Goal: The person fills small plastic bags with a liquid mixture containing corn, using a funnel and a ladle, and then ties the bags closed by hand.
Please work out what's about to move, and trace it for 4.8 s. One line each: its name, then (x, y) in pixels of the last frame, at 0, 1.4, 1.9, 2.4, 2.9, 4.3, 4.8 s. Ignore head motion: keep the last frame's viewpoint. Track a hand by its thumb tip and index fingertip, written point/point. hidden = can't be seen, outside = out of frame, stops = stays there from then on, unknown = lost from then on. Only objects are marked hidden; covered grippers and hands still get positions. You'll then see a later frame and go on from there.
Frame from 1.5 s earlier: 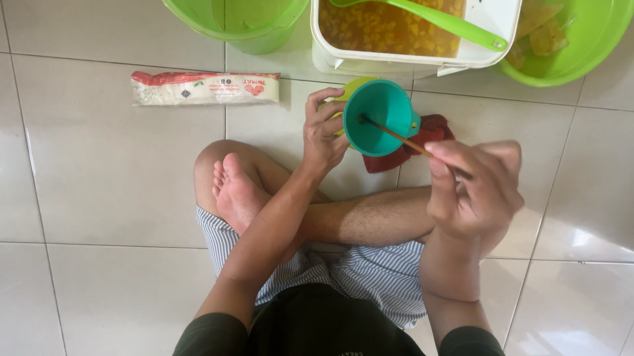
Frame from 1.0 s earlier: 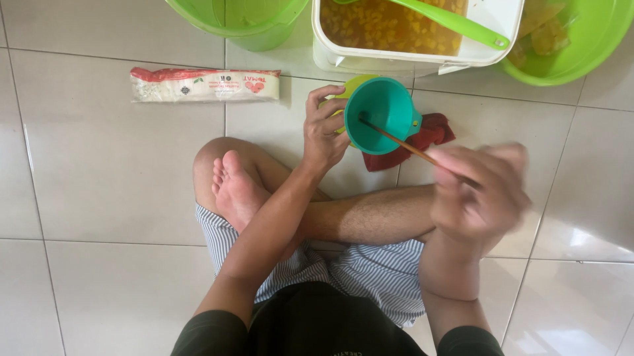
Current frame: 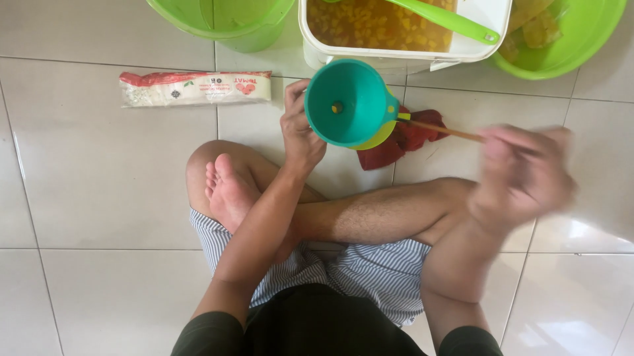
teal plastic funnel: (347, 103) (456, 104) (375, 103) (376, 127) hidden (364, 116) (364, 116)
thin wooden stick: (454, 133) (353, 143) stops
narrow plastic bag of corn mixture: hidden hidden hidden hidden (537, 125) (467, 61) outside
left hand: (336, 107)/(335, 114) (356, 119)/(361, 117) (352, 131)/(354, 126) (383, 114)/(386, 111) (470, 134)/(471, 119) outside/(465, 17) outside
right hand: (496, 136)/(495, 134) (448, 145)/(456, 143) (379, 137)/(380, 130) (354, 162)/(363, 120) (413, 152)/(433, 115) (431, 88)/(458, 43) (414, 53)/(421, 46)

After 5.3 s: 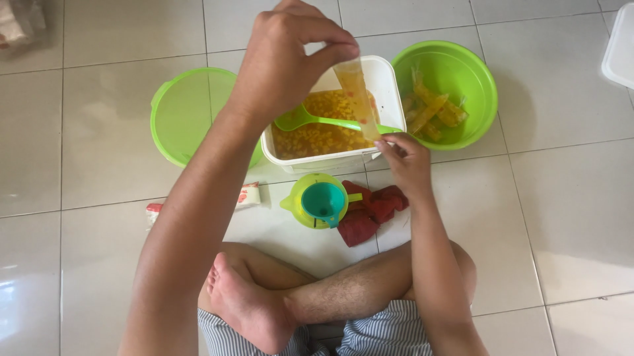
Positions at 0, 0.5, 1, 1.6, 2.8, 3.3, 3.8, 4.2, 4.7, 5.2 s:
narrow plastic bag of corn mixture: (359, 97) (358, 110) (358, 118) (356, 120) (350, 101) (340, 101) (326, 100) (327, 93) (338, 104) (333, 119)
left hand: (355, 46)/(354, 47) (317, 70)/(313, 65) (311, 85)/(307, 80) (309, 88)/(304, 86) (310, 51)/(306, 48) unknown
right hand: (377, 144)/(376, 140) (408, 145)/(408, 142) (414, 143)/(415, 144) (413, 145)/(414, 144) (389, 140)/(395, 135) (343, 82)/(351, 53) (334, 77)/(335, 77) (333, 77)/(334, 81) (330, 100)/(337, 104) (335, 88)/(345, 94)

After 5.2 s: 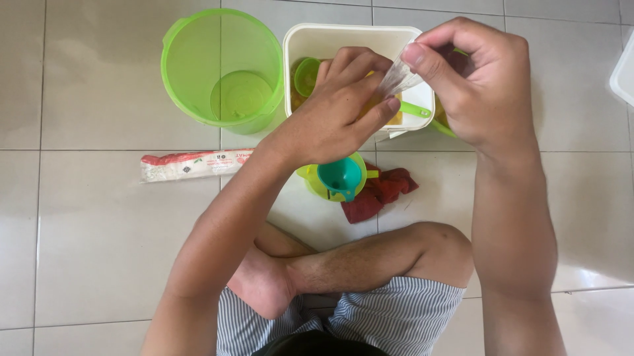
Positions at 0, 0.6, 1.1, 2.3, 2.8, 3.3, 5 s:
narrow plastic bag of corn mixture: (392, 84) (379, 93) (380, 92) (401, 69) (407, 95) (394, 103) (369, 71)
left hand: (395, 101)/(387, 102) (403, 68)/(398, 67) (419, 82)/(405, 47) unknown
right hand: (404, 50)/(411, 58) (404, 61)/(415, 52) (392, 76)/(401, 77) (386, 113)/(392, 110) (441, 138)/(442, 139) (442, 138)/(444, 141) (388, 53)/(394, 34)

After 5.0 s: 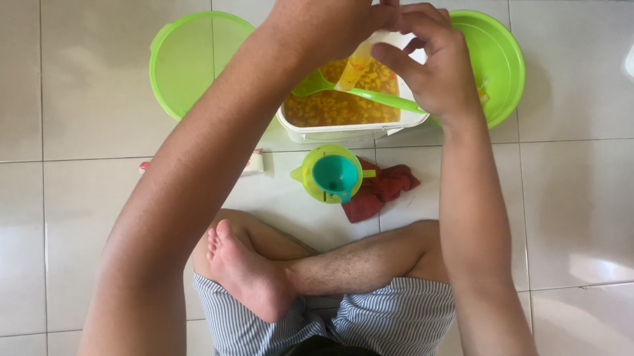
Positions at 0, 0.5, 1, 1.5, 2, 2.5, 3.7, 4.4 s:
narrow plastic bag of corn mixture: (357, 67) (359, 80) (356, 125) (359, 149) (368, 165) (362, 168) (372, 173) (374, 170)
right hand: (374, 48)/(380, 28) (372, 71)/(374, 83) (359, 141)/(364, 132) (363, 152)/(364, 149) (372, 167)/(362, 136) (364, 168)/(382, 170) (373, 180)/(396, 181) (386, 169)/(406, 176)

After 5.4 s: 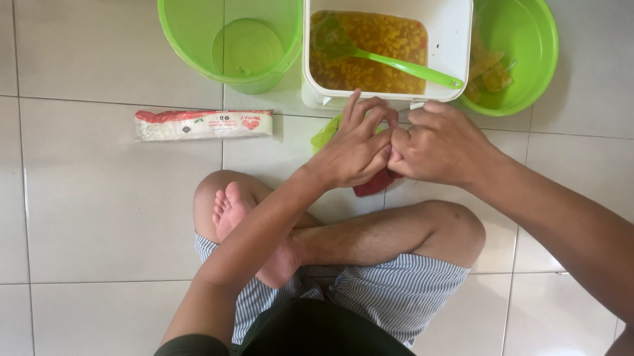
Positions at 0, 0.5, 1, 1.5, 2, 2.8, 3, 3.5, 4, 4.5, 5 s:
narrow plastic bag of corn mixture: (390, 145) (393, 147) (396, 148) (408, 137) (391, 136) (400, 142) (405, 135) (384, 131) (382, 130) (377, 133) (378, 135)
left hand: (392, 147)/(383, 148) (391, 146)/(382, 143) (390, 147)/(381, 145) (396, 143)/(385, 144) (395, 139)/(382, 141) (391, 145)/(382, 146) (399, 143)/(389, 148) (377, 130)/(384, 140) (379, 137)/(386, 131) (377, 138)/(375, 147) (376, 132)/(374, 146)
right hand: (396, 144)/(413, 150) (399, 151)/(423, 161) (406, 151)/(436, 164) (420, 154)/(428, 127) (394, 143)/(412, 147) (408, 149)/(428, 147) (413, 135)/(427, 139) (396, 131)/(391, 129) (386, 133)/(387, 136) (384, 143)/(378, 133) (380, 142)/(380, 137)

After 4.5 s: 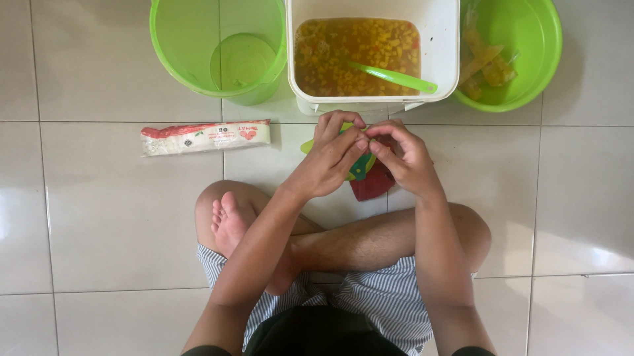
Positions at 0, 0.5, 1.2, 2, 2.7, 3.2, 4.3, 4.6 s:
narrow plastic bag of corn mixture: (364, 136) (365, 139) (367, 137) (346, 149) (345, 150) (346, 150) (348, 142) (346, 148)
left hand: (362, 141)/(362, 150) (361, 135)/(361, 149) (360, 135)/(365, 142) (352, 137)/(349, 130) (342, 129)/(347, 123) (348, 135)/(343, 131) (345, 132)/(341, 129) (348, 136)/(344, 136)
right hand: (372, 146)/(367, 137) (369, 145)/(369, 141) (375, 138)/(373, 139) (365, 141)/(363, 139) (356, 140)/(354, 136) stops

